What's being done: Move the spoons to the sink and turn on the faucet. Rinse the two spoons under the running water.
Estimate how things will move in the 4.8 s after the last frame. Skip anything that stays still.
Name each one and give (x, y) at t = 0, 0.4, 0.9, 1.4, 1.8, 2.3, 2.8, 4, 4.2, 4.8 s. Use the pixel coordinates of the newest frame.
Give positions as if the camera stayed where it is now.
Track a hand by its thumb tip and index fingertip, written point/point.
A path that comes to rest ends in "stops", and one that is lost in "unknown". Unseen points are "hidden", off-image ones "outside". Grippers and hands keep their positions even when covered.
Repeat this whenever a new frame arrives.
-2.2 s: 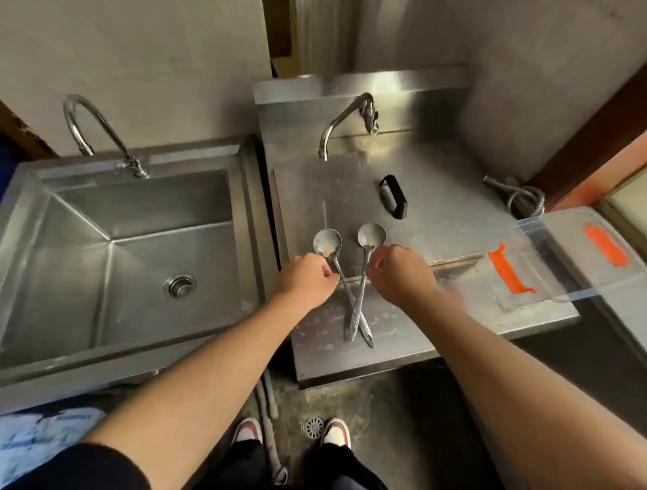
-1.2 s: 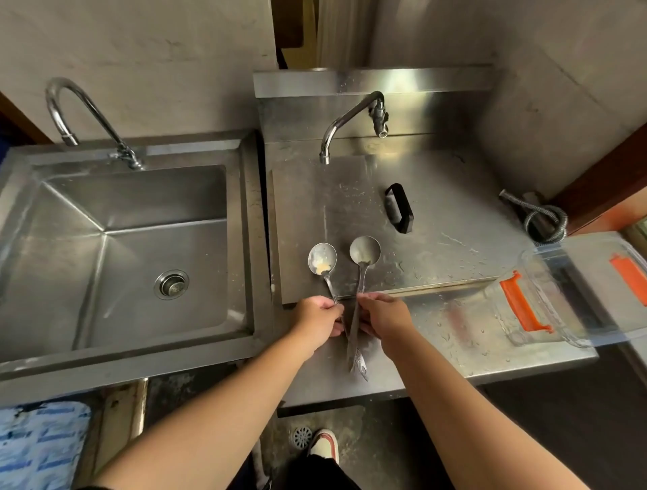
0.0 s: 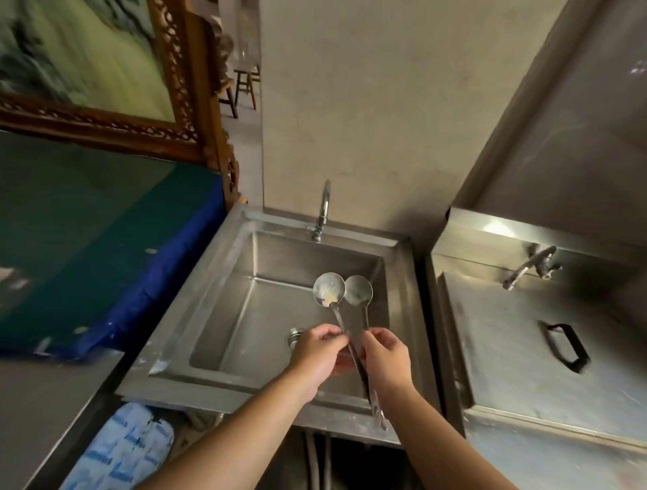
metal ladle spoon: (347, 338) (301, 311) (311, 285) (344, 277) (339, 273) (335, 263) (333, 264) (334, 266) (332, 269) (327, 279)
metal ladle spoon: (366, 333) (316, 317) (326, 287) (348, 270) (346, 268) (342, 259) (340, 260) (340, 262) (338, 268) (336, 273)
left hand: (349, 335)/(351, 338) (302, 312)/(304, 313) (317, 295)/(322, 293) (309, 296)/(306, 298) (309, 239)/(306, 230) (308, 233)/(307, 232) (309, 230)/(306, 232) (305, 228)/(310, 225) (307, 243)/(318, 239) (326, 259)/(317, 250)
right hand: (364, 339)/(358, 341) (309, 315)/(311, 320) (320, 273)/(325, 286) (341, 259)/(347, 282) (334, 256)/(346, 274) (331, 250)/(339, 263) (328, 251)/(336, 262) (330, 255)/(335, 263) (330, 265)/(332, 269) (321, 268)/(324, 271)

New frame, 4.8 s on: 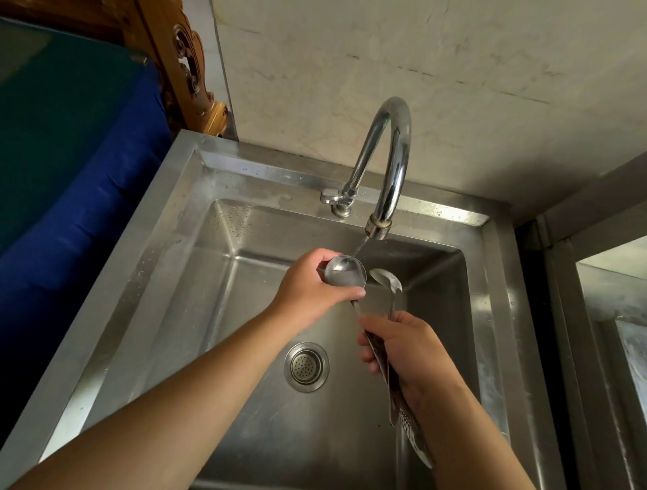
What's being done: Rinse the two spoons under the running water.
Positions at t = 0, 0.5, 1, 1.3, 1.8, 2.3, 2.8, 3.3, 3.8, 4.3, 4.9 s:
metal ladle spoon: (368, 331) (376, 329) (370, 331) (367, 338) (373, 333) (367, 344) (366, 331) (362, 336) (359, 341) (365, 326) (365, 318)
left hand: (368, 294)/(347, 262) (349, 248)/(355, 248) (366, 283)/(352, 247) (369, 257)/(354, 255) (350, 279)/(355, 240) (368, 266)/(351, 257) (338, 280)/(351, 237) (337, 257)/(343, 241) (364, 279)/(344, 258) (333, 251)/(341, 240) (334, 247)/(370, 249)
right hand: (358, 319)/(364, 326) (366, 309)/(383, 313) (359, 313)/(384, 323) (357, 317)/(383, 329) (362, 308)/(381, 314) (357, 320)/(383, 333) (353, 308)/(372, 316) (355, 311)/(379, 325) (347, 318)/(366, 328) (358, 301)/(373, 322) (359, 297)/(392, 319)

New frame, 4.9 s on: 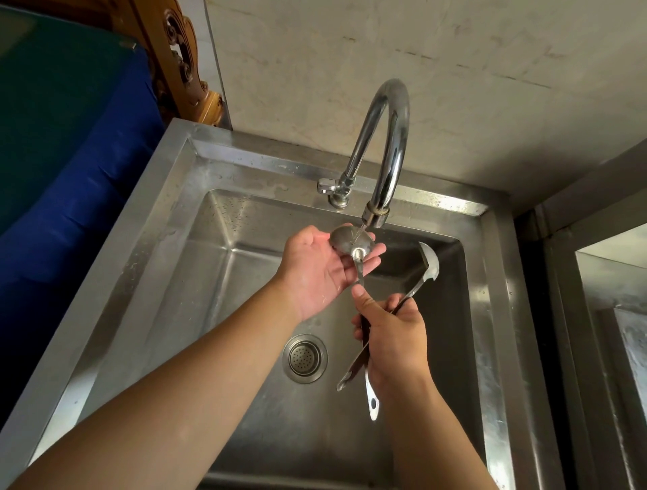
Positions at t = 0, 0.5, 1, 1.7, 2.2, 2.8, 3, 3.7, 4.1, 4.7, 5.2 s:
metal ladle spoon: (363, 308) (363, 306) (354, 317) (363, 304) (364, 302) (354, 312) (363, 305) (338, 303) (336, 312) (339, 311) (342, 323)
metal ladle spoon: (392, 315) (396, 314) (388, 320) (388, 321) (394, 320) (387, 325) (390, 316) (360, 307) (356, 299) (357, 302) (355, 297)
left hand: (331, 237)/(368, 239) (355, 254)/(368, 236) (380, 250)/(368, 241) (332, 222)/(364, 236) (376, 263)/(378, 238) (330, 211)/(358, 232) (350, 219)/(367, 221) (314, 258)/(310, 242) (306, 283)/(310, 272) (362, 278)/(339, 229) (370, 260)/(356, 233)
right hand: (356, 288)/(390, 309) (354, 292)/(390, 309) (342, 308)/(379, 321) (358, 302)/(379, 316) (356, 306)/(388, 324) (341, 316)/(379, 327) (356, 303)/(386, 315) (359, 284)/(339, 298) (354, 273)/(343, 298) (350, 283)/(329, 284) (352, 287)/(344, 313)

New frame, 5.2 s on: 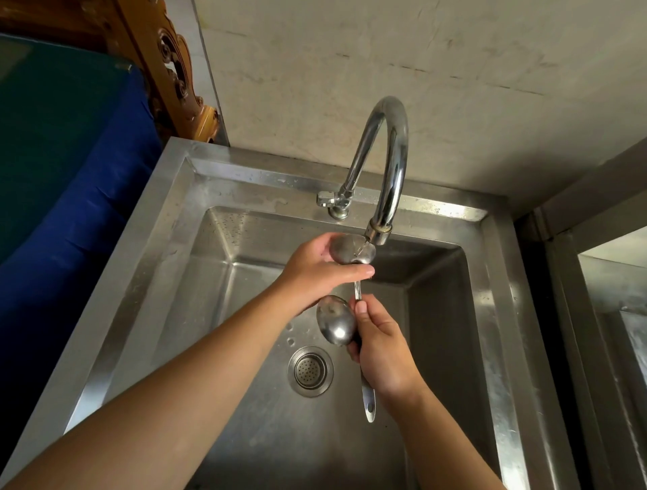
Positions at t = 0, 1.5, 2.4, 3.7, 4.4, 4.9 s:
metal ladle spoon: (349, 338) (348, 353) (349, 352) (368, 360) (368, 347) (375, 340)
metal ladle spoon: (360, 311) (360, 309) (358, 307) (366, 340) (368, 332) (377, 336)
left hand: (374, 274)/(359, 246) (389, 269)/(369, 242) (373, 278)/(370, 251) (334, 268)/(349, 249) (363, 284)/(353, 254) (341, 262)/(357, 245)
right hand: (356, 302)/(349, 328) (358, 309)/(346, 332) (343, 310)/(345, 333) (357, 328)/(352, 346) (361, 320)/(357, 334) (372, 317)/(362, 329)

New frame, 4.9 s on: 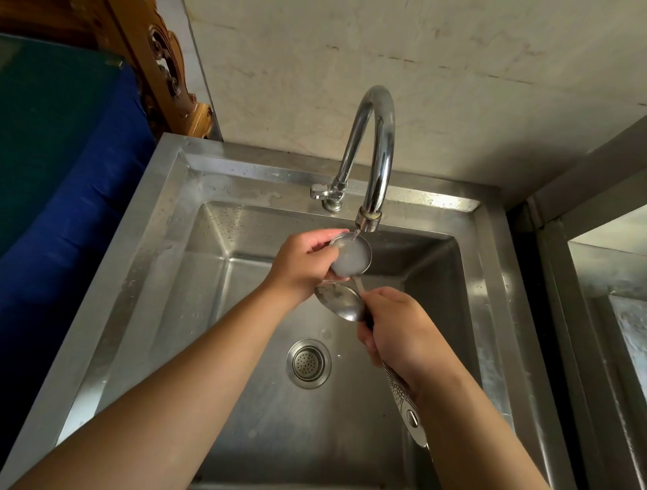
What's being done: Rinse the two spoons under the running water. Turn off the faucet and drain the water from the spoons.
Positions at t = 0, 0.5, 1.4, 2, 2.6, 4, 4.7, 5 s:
metal ladle spoon: (368, 326) (362, 338) (353, 343) (354, 337) (363, 329) (370, 343) (373, 372) (305, 411)
metal ladle spoon: (371, 323) (365, 327) (358, 329) (359, 329) (366, 322) (377, 325) (387, 330) (446, 370)
left hand: (335, 253)/(350, 236) (362, 263)/(349, 253) (358, 276)/(347, 246) (357, 268)/(348, 242) (334, 263)/(345, 226) (317, 235)/(326, 187) (364, 392)/(369, 415) (307, 424)/(313, 433)
right hand: (365, 304)/(356, 316) (357, 315)/(354, 332) (349, 311)/(343, 325) (351, 307)/(342, 324) (357, 298)/(347, 309) (370, 303)/(348, 311) (384, 306)/(375, 318) (433, 343)/(415, 348)

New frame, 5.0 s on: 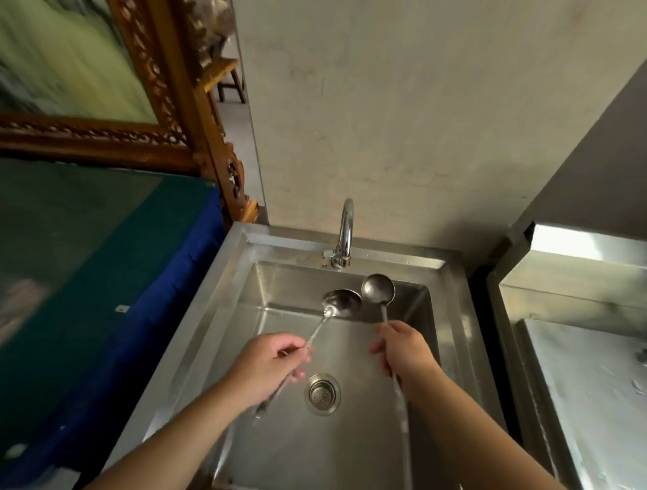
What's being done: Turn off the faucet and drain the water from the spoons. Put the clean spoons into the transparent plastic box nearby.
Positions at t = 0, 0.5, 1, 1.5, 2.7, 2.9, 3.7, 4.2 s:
metal ladle spoon: (306, 346) (260, 235) (97, 55) (293, 116) outside outside outside outside
metal ladle spoon: (389, 343) (447, 247) (516, 1) hidden hidden hidden hidden hidden
left hand: (307, 352)/(310, 357) (236, 256)/(247, 242) (14, 60)/(40, 27) (226, 149)/(239, 132) outside outside outside unknown
right hand: (381, 328)/(372, 332) (440, 247)/(423, 233) (533, 19)/(479, 39) unknown

